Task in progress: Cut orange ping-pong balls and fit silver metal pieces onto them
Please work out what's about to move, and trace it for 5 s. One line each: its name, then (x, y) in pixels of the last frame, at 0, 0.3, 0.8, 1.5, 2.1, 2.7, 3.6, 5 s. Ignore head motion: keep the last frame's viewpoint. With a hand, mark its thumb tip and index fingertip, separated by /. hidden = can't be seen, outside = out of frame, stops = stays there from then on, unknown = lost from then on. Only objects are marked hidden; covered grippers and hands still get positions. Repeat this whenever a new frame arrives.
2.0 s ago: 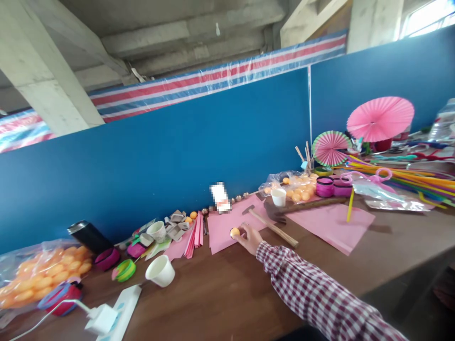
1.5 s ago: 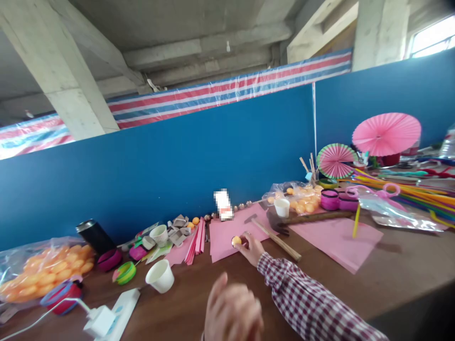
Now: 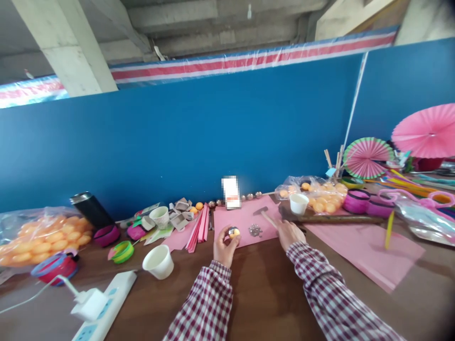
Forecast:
orange ping-pong ball with silver studs: (233, 232) (226, 230) stops
small hammer with light wooden handle: (280, 229) (273, 226) (265, 265) (263, 270) (266, 268) (267, 266) (265, 267) (263, 269)
left hand: (239, 235)/(232, 226) (231, 232)/(224, 222) (228, 231)/(222, 222) (229, 230)/(223, 224) (227, 229)/(225, 223) (224, 227)/(225, 225) stops
right hand: (279, 228)/(275, 225) (273, 226)/(268, 220) (254, 244)/(252, 250) (253, 247)/(248, 240) (254, 244)/(249, 244) (256, 243)/(251, 245) (254, 245)/(249, 246) (252, 246)/(248, 249)

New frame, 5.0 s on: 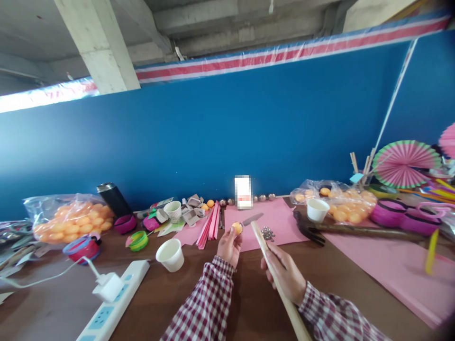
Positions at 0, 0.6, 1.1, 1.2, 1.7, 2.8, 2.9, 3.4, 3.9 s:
orange ping-pong ball with silver studs: (237, 228) (236, 229) (236, 228) (236, 228) (236, 228) (243, 231) stops
small hammer with light wooden handle: (277, 277) (274, 275) (274, 270) (274, 271) (274, 264) (304, 243) stops
left hand: (235, 228)/(236, 227) (236, 229)/(237, 227) (235, 229)/(235, 225) (235, 229)/(235, 225) (234, 229)/(236, 226) (241, 230)/(242, 229) stops
right hand: (266, 251)/(261, 253) (267, 250)/(261, 251) (266, 249)/(261, 253) (265, 250)/(261, 255) (267, 248)/(262, 252) (297, 237)/(289, 225) (297, 237)/(289, 224) (279, 236)/(277, 237) (274, 239)/(274, 240)

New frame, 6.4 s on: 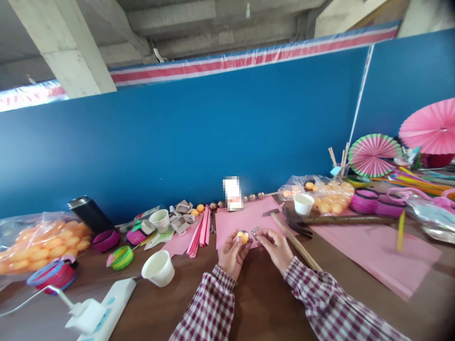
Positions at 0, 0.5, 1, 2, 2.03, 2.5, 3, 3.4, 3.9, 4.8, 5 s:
right hand: (257, 236)/(257, 235) (255, 238)/(256, 242) (255, 238)/(253, 241) (254, 240)/(252, 243) (254, 240)/(252, 243) (253, 241)/(252, 243) (253, 242)/(253, 246) (253, 242)/(251, 235) stops

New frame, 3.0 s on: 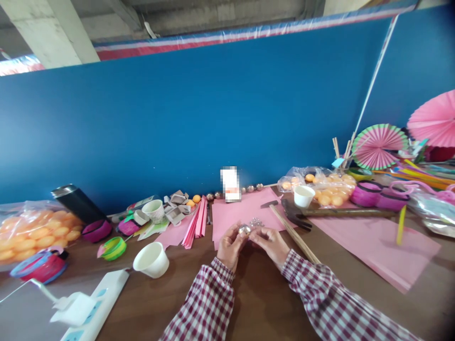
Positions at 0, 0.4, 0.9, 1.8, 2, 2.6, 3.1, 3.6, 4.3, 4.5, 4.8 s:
right hand: (251, 235)/(251, 239) (251, 235)/(248, 227) (251, 235)/(248, 226) (251, 233)/(248, 227) (250, 232)/(248, 227) (247, 234)/(247, 223) (247, 235)/(244, 224) (247, 237)/(243, 221) (251, 242)/(244, 223) (263, 225)/(256, 213) (268, 221)/(261, 220)

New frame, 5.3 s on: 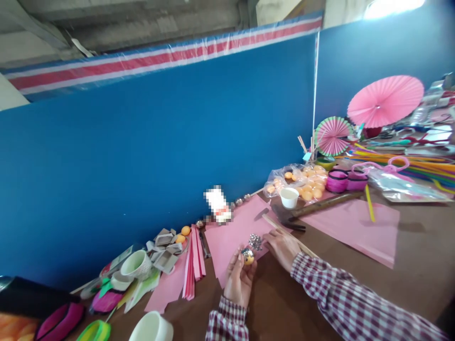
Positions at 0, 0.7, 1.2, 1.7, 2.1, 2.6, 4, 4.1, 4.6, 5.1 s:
right hand: (264, 240)/(265, 243) (263, 240)/(264, 243) (254, 251)/(254, 252) (253, 253)/(254, 256) (253, 253)/(255, 259) (253, 253)/(255, 259) (253, 253)/(255, 259) (253, 253)/(255, 259) (253, 254)/(256, 260) (253, 255)/(254, 255)

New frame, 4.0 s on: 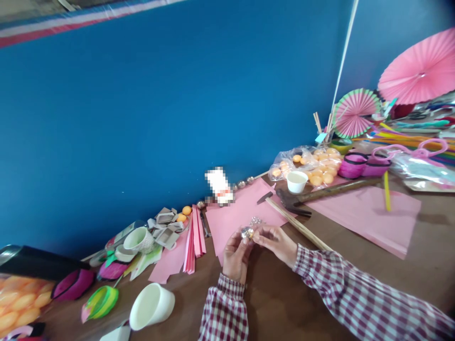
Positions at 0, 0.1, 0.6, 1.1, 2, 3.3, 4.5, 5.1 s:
right hand: (256, 237)/(257, 243) (256, 237)/(257, 243) (256, 238)/(258, 244) (255, 239)/(256, 238) (256, 239)/(249, 228) stops

